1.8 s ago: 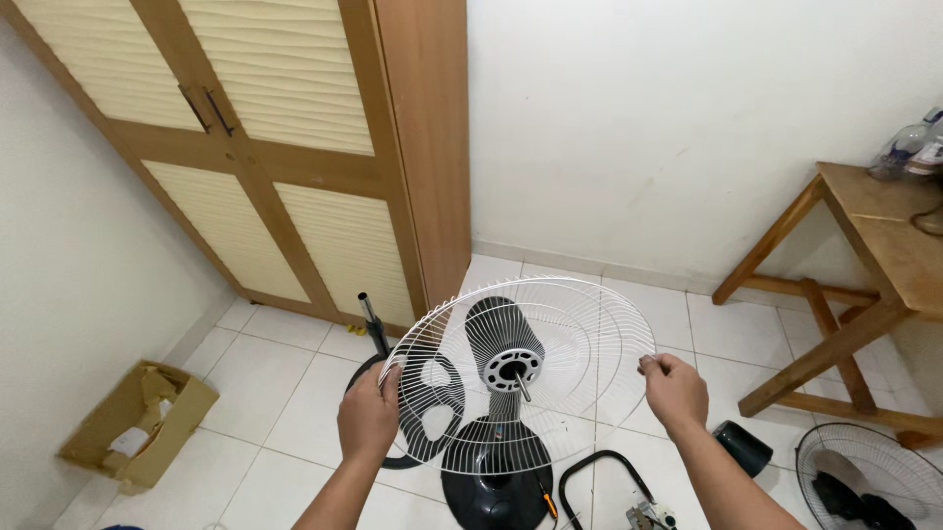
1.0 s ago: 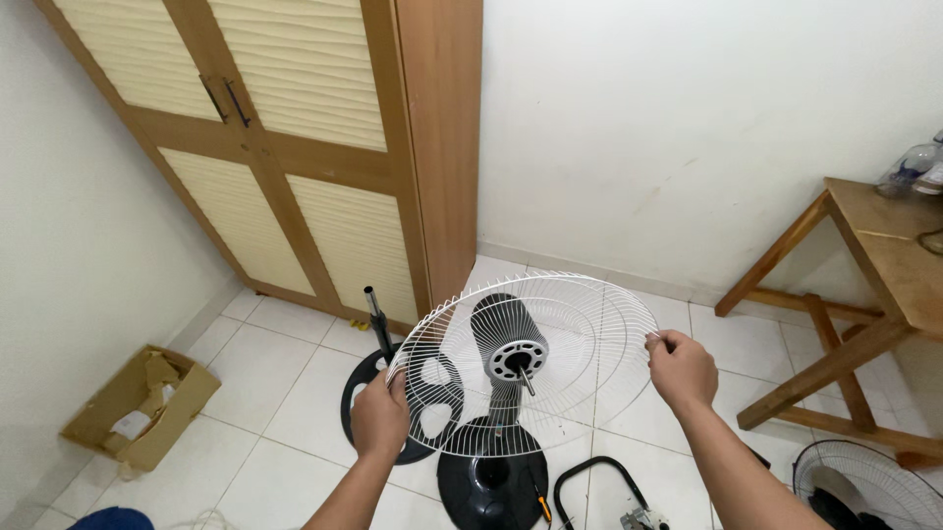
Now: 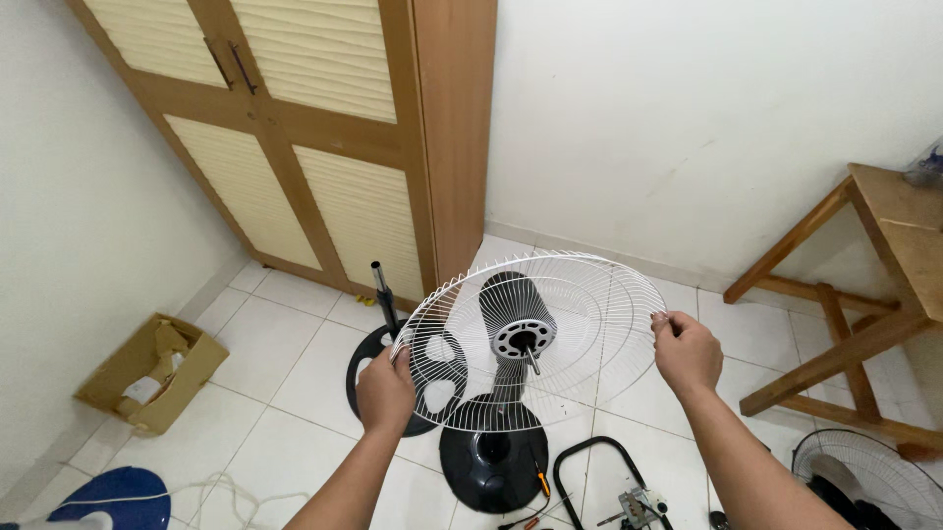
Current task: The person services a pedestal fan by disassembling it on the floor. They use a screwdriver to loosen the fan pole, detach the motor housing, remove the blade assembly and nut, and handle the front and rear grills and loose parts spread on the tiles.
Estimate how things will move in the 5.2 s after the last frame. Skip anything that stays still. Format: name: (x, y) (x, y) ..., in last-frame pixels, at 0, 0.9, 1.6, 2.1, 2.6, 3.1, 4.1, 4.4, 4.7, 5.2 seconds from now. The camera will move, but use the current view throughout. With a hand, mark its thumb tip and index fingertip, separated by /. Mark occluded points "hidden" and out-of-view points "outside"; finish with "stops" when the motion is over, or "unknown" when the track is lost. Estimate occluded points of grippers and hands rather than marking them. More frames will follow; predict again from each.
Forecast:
black plastic grill lock nut: hidden hidden hidden hidden hidden hidden (552, 381) (539, 386) (563, 400) (654, 353)
left hand: (405, 349)/(404, 354) (404, 350)/(406, 351) (405, 354)/(399, 342) (513, 394)/(516, 355) (518, 398)/(528, 356) (510, 394)/(526, 354) (491, 390)/(527, 350) (496, 406)/(528, 350) (491, 395)/(530, 349) (504, 376)/(526, 347)
right hand: (658, 315)/(657, 323) (660, 315)/(655, 322) (655, 309)/(655, 321) (656, 310)/(652, 324) (663, 312)/(657, 324) (653, 308)/(652, 321) (559, 372)/(554, 364) (553, 374)/(546, 371) (574, 366)/(568, 383) (637, 329)/(646, 348)

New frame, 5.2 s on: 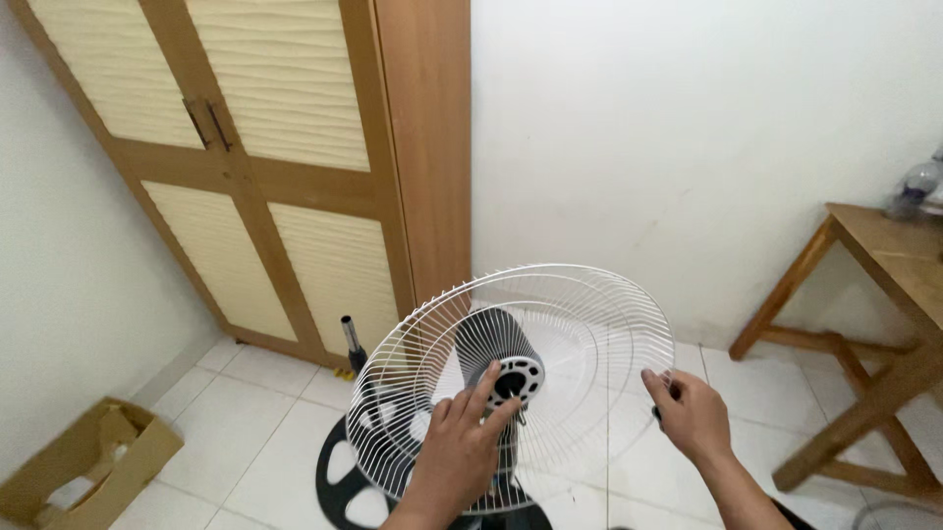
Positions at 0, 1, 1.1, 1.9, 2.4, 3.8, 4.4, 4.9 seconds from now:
white wire rear fan grill: (513, 381) (508, 336) stops
black plastic grill lock nut: (666, 400) (681, 365) (675, 368) (659, 364) (648, 360) (646, 364) (640, 361) (648, 358)
left hand: (490, 434)/(515, 396) (481, 383)/(511, 364) (480, 381)/(511, 365) (476, 371)/(492, 342) (478, 372)/(495, 344) (479, 368)/(488, 340) (501, 373)/(498, 346) (521, 355)/(506, 346)
right hand: (643, 372)/(656, 396) (677, 330)/(659, 336) (672, 332)/(655, 336) (661, 331)/(642, 333) (653, 329)/(633, 331) stops

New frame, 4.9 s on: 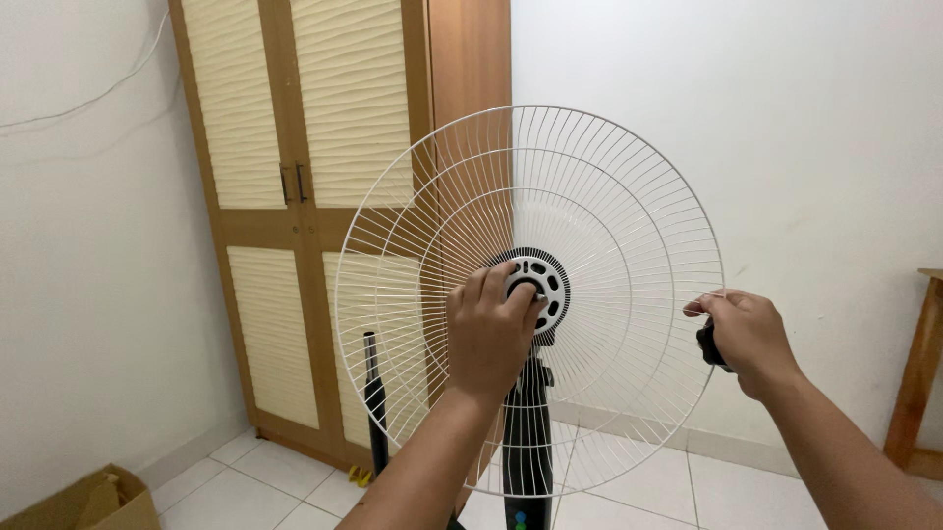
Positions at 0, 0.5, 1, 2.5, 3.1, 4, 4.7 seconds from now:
black plastic grill lock nut: (710, 344) (699, 343) (707, 331) (731, 429) (726, 329) (711, 291) (656, 485)
left hand: (545, 299)/(529, 293) (542, 301)/(527, 292) (540, 304)/(527, 295) (525, 321)/(533, 301) (507, 332)/(491, 279) (520, 337)/(517, 295) (528, 332)/(519, 293)
right hand: (708, 301)/(687, 315) (703, 302)/(684, 316) (709, 289)/(693, 304) (714, 369)/(692, 374) (704, 278)/(693, 296) (687, 244)/(678, 258) (637, 413)/(635, 412)

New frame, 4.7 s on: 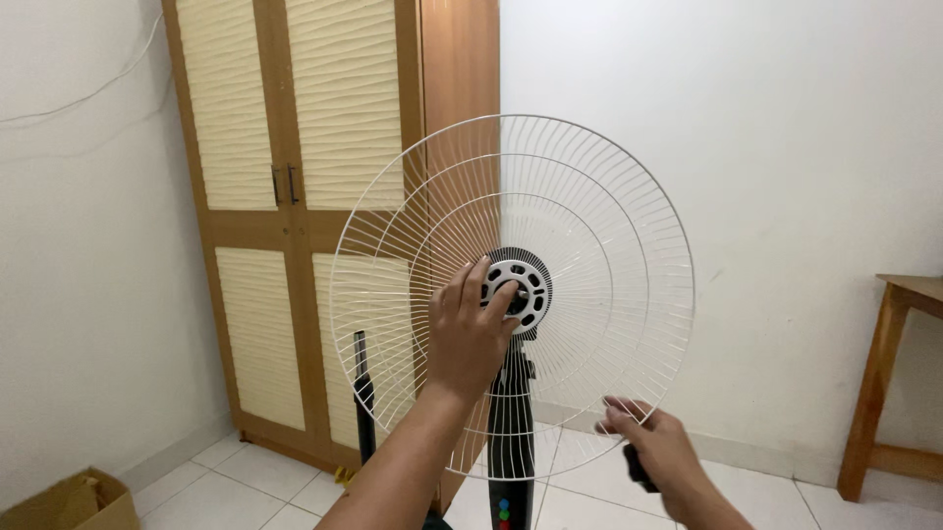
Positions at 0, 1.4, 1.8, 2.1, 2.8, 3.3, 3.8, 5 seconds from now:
black plastic grill lock nut: (638, 465) (675, 261) (668, 257) (670, 260) (668, 248) (669, 253) (661, 251) (537, 344)
left hand: (520, 322)/(512, 285) (514, 333)/(484, 278) (508, 328)/(479, 278) (509, 329)/(496, 280) (531, 292)/(513, 285) (524, 293)/(511, 288) (520, 295)/(507, 287) (518, 300)/(503, 290)
right hand: (620, 399)/(618, 399) (657, 218)/(654, 233) (650, 212)/(650, 227) (653, 214)/(652, 229) (647, 204)/(649, 220) (649, 208)/(649, 224) (639, 208)/(649, 224) (504, 333)/(520, 300)

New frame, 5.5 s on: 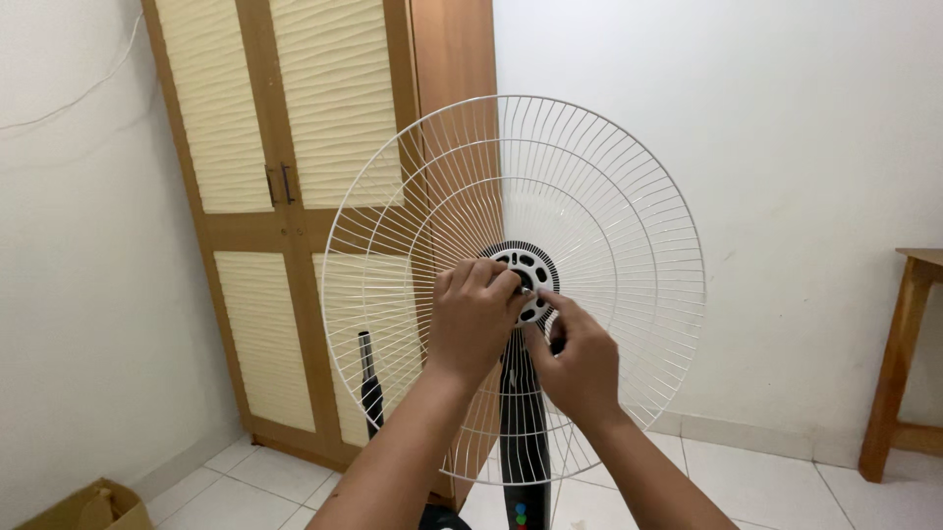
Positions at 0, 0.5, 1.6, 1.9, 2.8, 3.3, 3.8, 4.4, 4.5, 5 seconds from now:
black plastic grill lock nut: (558, 337) (558, 289) (526, 287) stops
left hand: (529, 292)/(514, 284) (531, 292)/(519, 283) (500, 277)/(510, 269) (501, 281)/(508, 251) (535, 299)/(523, 280) (532, 295)/(520, 284) stops
right hand: (535, 326)/(545, 294) (543, 275)/(551, 257) (518, 306)/(539, 264) (510, 303)/(528, 266) (531, 323)/(546, 311) (533, 326)/(554, 323) (527, 308)/(532, 269) (530, 295)/(533, 268) (531, 295)/(534, 270) (524, 295)/(540, 285)

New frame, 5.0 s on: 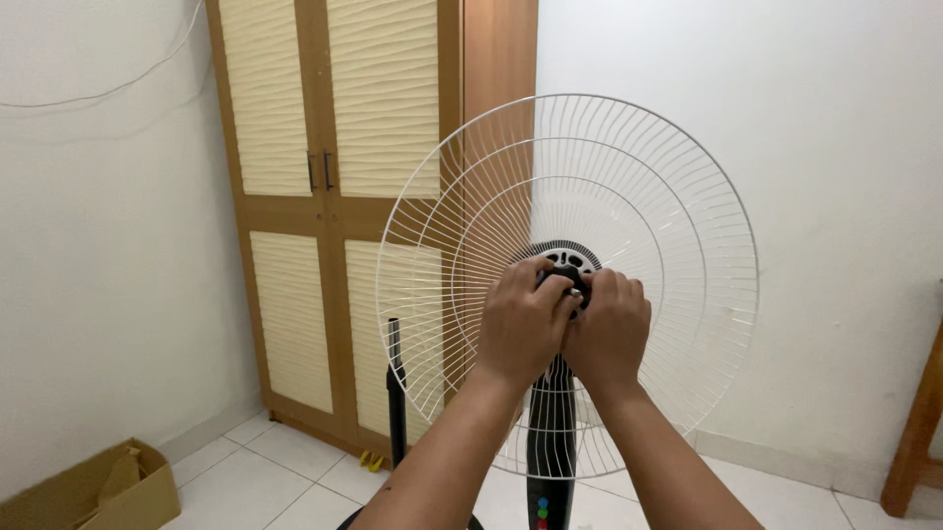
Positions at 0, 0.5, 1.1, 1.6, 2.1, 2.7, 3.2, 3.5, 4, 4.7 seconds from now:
left hand: (575, 297)/(564, 286) (576, 298)/(567, 284) (571, 295)/(559, 282) (579, 301)/(568, 284) (581, 302)/(570, 287) (582, 302)/(568, 285) (579, 296)/(568, 281) (577, 296)/(564, 280) (588, 299)/(576, 281) (567, 315)/(561, 278)
right hand: (567, 295)/(584, 286) (574, 301)/(579, 270) (557, 309)/(585, 282) (573, 305)/(576, 268) (573, 302)/(583, 281) (568, 316)/(568, 270) (568, 311)/(566, 264) (567, 308)/(553, 260) (578, 302)/(578, 275) (604, 333)/(611, 274)

